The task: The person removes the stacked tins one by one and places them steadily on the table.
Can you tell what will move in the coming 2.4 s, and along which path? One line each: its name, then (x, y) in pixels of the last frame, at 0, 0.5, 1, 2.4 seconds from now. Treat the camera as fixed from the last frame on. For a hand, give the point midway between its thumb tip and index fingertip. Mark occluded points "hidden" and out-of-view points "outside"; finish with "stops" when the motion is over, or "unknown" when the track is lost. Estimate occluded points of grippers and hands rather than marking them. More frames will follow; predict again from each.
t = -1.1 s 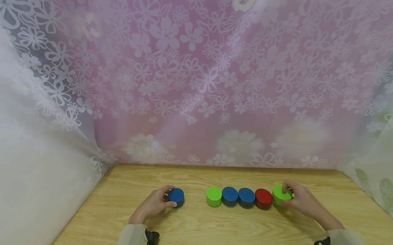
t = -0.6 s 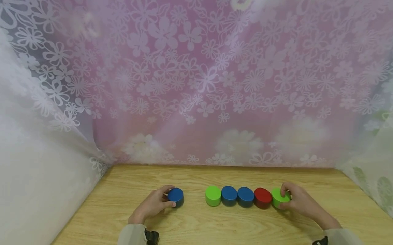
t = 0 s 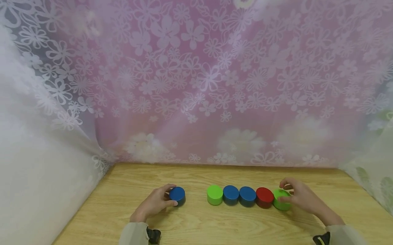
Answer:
round blue tin: (177, 196) (177, 196) (178, 196) (198, 196)
left hand: (182, 194) (182, 194) (182, 194) (202, 193)
right hand: (281, 192) (269, 178) (269, 180) (277, 182)

